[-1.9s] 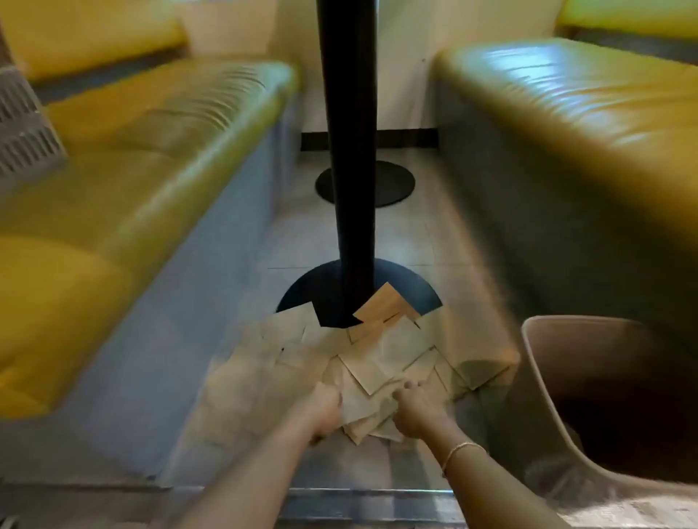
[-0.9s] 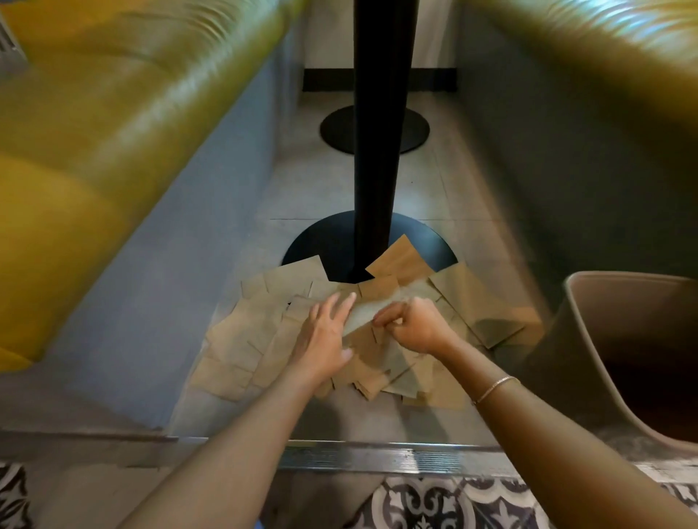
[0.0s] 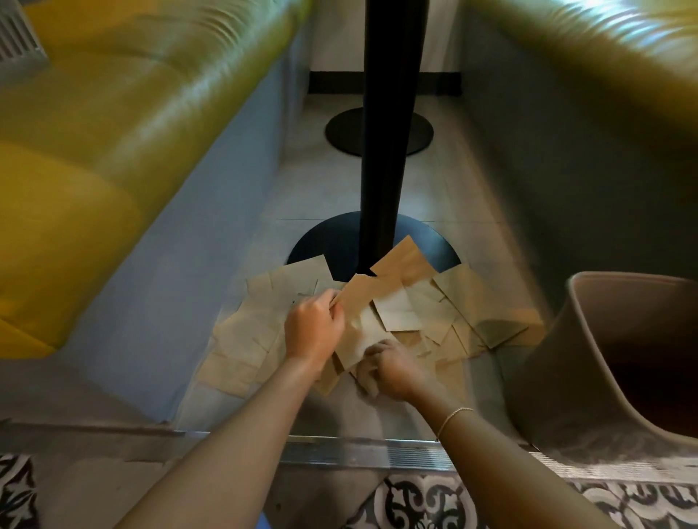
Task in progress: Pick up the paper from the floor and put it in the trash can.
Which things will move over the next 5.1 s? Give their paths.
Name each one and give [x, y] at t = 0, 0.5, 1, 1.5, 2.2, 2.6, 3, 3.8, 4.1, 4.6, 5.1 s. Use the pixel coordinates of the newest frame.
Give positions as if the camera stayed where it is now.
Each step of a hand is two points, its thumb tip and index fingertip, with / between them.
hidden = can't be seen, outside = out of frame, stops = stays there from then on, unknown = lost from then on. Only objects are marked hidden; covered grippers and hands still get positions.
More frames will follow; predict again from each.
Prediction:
brown paper napkin: [354, 293] [401, 213] [593, 147] [593, 209] hidden hidden hidden hidden hidden hidden hidden
brown paper napkin: [362, 340] [419, 336] outside outside hidden hidden hidden hidden hidden hidden hidden
brown paper napkin: hidden hidden hidden hidden [419, 370] [419, 370] [421, 369] [439, 366] [444, 362] outside [675, 379]
brown paper napkin: hidden hidden hidden hidden [419, 308] [419, 308] [419, 308] [419, 308] [420, 309] [518, 207] [687, 256]
left hand: [339, 298]/[339, 297] [373, 217]/[372, 224] [553, 139]/[524, 139] [618, 216]/[601, 194] [396, 373]/[398, 365] [375, 371]/[373, 349] [403, 357]/[396, 353] [397, 358]/[411, 336] [400, 352]/[402, 345] [498, 186]/[506, 192] [644, 214]/[672, 228]
right hand: [367, 366]/[362, 357] [452, 271]/[441, 265] outside outside [543, 293]/[533, 283] [453, 353]/[443, 347] [450, 365]/[441, 342] [483, 350]/[471, 346] [487, 345]/[473, 337] outside outside

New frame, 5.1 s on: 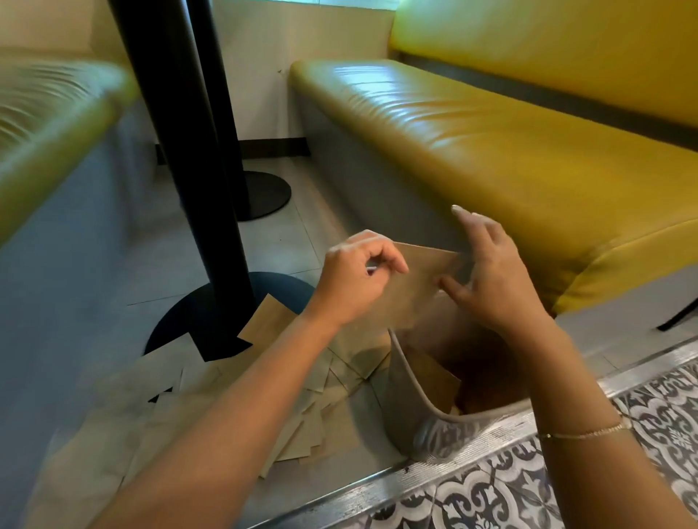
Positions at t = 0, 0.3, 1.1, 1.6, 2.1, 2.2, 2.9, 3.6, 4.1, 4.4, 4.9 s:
brown paper napkin: [409, 289] [453, 263] hidden hidden hidden hidden hidden hidden hidden hidden hidden
brown paper napkin: hidden hidden hidden hidden [283, 439] [289, 439] [297, 380] [290, 364] [469, 301] hidden hidden
long brown paper napkin: [161, 454] [161, 454] [161, 454] [161, 454] [161, 454] [161, 454] [161, 454] [180, 440] [328, 249] [408, 273] [443, 263]
left hand: [390, 260]/[401, 269] [392, 269]/[393, 270] [272, 444]/[267, 413] [263, 450]/[266, 441] [270, 452]/[268, 443] [279, 449]/[278, 452] [169, 472]/[129, 460] [166, 463]/[149, 449] [299, 253]/[297, 251] [370, 268]/[361, 261] [384, 254]/[373, 250]
right hand: [437, 277]/[449, 212] [485, 261]/[464, 236] [314, 366]/[309, 353] [303, 405]/[298, 394] [303, 437]/[294, 422] [299, 443]/[290, 417] [319, 380]/[306, 377] [321, 389]/[304, 371] [513, 310]/[492, 292] [458, 315]/[479, 263] [524, 251]/[508, 236]

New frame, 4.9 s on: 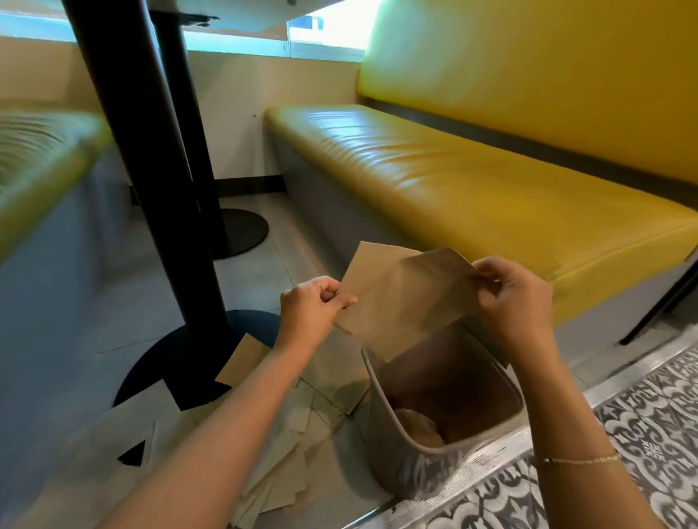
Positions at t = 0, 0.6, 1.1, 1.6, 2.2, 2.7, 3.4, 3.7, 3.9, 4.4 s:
long brown paper napkin: [409, 300] [381, 316] hidden hidden hidden hidden hidden hidden hidden hidden
brown paper napkin: hidden hidden [266, 448] [266, 448] [296, 415] [306, 399] [339, 332] [461, 306] [442, 374] hidden
brown paper napkin: hidden hidden [185, 439] [185, 439] [185, 439] [200, 435] [264, 337] [342, 256] [410, 272] [426, 357]
left hand: [356, 293]/[345, 288] [360, 324]/[360, 307] [271, 422]/[268, 415] [248, 475]/[247, 461] [281, 404]/[282, 409] [251, 442]/[240, 427] [248, 321]/[249, 320] [310, 240]/[304, 236] [376, 256]/[371, 250] [399, 337]/[394, 317]
right hand: [481, 284]/[466, 271] [409, 314]/[396, 297] [398, 367]/[396, 344] [301, 437]/[295, 426] [309, 413]/[301, 411] [322, 417]/[309, 406] [380, 315]/[367, 298] [505, 279]/[489, 268] [477, 321]/[470, 288] [455, 348]/[444, 341]

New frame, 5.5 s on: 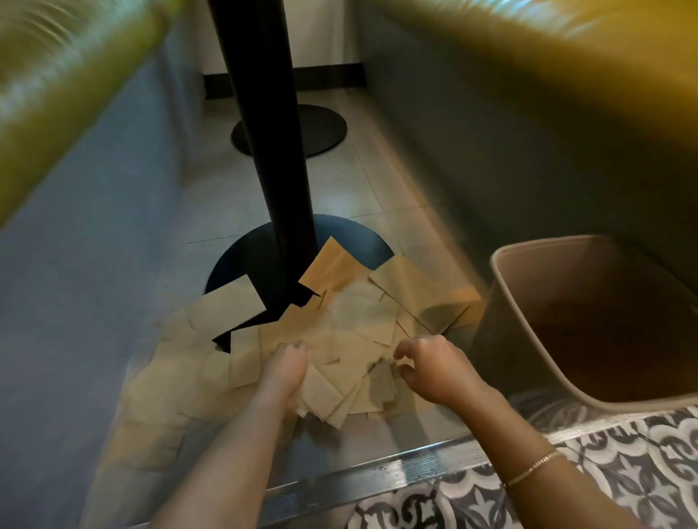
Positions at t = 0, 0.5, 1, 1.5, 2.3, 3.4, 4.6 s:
brown paper napkin: [300, 336] [302, 350] [305, 323] [351, 326] [398, 323] hidden hidden
brown paper napkin: [324, 393] [324, 393] [324, 393] [324, 393] [360, 412] [696, 213] hidden
left hand: [297, 354]/[299, 345] [296, 388]/[272, 328] [286, 321]/[273, 308] [333, 326]/[334, 311] [353, 389]/[351, 370] [580, 216]/[578, 193] [364, 335]/[354, 319]
right hand: [396, 361]/[388, 349] [384, 371]/[375, 356] [370, 355]/[369, 316] [373, 338]/[377, 292] [422, 317]/[406, 308] [655, 205]/[624, 188] [418, 362]/[408, 352]

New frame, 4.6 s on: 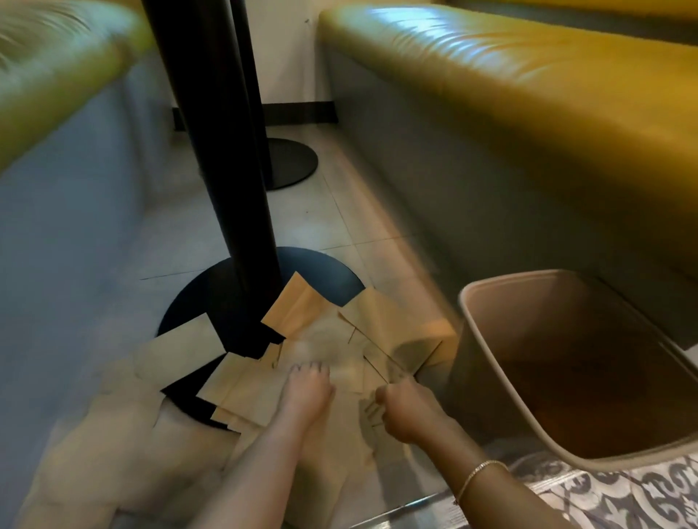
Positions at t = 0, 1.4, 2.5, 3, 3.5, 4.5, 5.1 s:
brown paper napkin: [325, 354] [313, 266] [607, 315] hidden hidden hidden hidden
brown paper napkin: [389, 329] [360, 247] hidden hidden hidden hidden hidden
orange-brown paper napkin: [298, 307] [298, 307] [298, 307] [298, 307] [290, 329] [284, 298] [290, 296]
brown paper napkin: hidden hidden hidden hidden [341, 406] [318, 403] [303, 382]
left hand: [332, 378]/[322, 359] [299, 280]/[309, 280] [610, 311]/[587, 279] [288, 326]/[271, 315] [260, 345]/[248, 322] [243, 299]/[249, 291] [248, 302]/[253, 292]
right hand: [390, 408]/[379, 397] [365, 300]/[360, 291] outside [357, 392]/[347, 375] [326, 428]/[351, 398] [311, 416]/[334, 388] [321, 393]/[328, 389]

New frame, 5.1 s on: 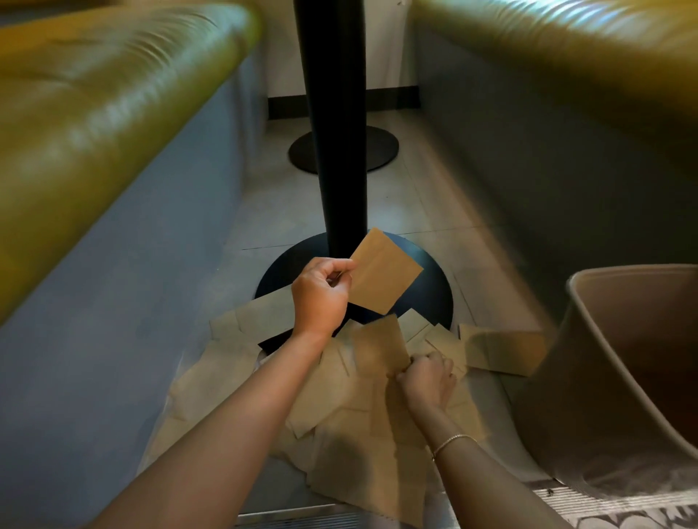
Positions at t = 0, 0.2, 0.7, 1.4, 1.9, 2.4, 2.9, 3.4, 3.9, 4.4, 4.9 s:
orange-brown paper napkin: [382, 270] [395, 228] [623, 120] [629, 338] [671, 356] stops
brown paper napkin: [383, 354] [423, 291] outside hidden hidden hidden hidden hidden hidden hidden hidden
brown paper napkin: hidden hidden hidden hidden [405, 372] [394, 372] [400, 372] [423, 355] [432, 359] [448, 337] [483, 246]
brown paper napkin: [369, 464] [369, 464] [369, 464] [369, 464] [369, 464] [369, 464] [382, 482] [374, 359] [376, 299] [404, 328] [399, 265]
left hand: [348, 270]/[353, 261] [366, 241]/[369, 235] [578, 146]/[600, 125] [617, 296]/[607, 283] [373, 359]/[376, 365] [375, 441]/[378, 416] [368, 445]/[371, 440] [358, 354]/[350, 352] [361, 291]/[350, 292] [377, 353]/[373, 348] [372, 276]/[372, 280]
right hand: [400, 367]/[406, 365] [448, 301]/[443, 294] outside [653, 250]/[647, 244] [422, 371]/[430, 360] [424, 416]/[436, 409] [454, 379]/[440, 369] [456, 336]/[450, 336] [458, 316]/[444, 309] [457, 282]/[451, 285] [544, 193]/[531, 175]

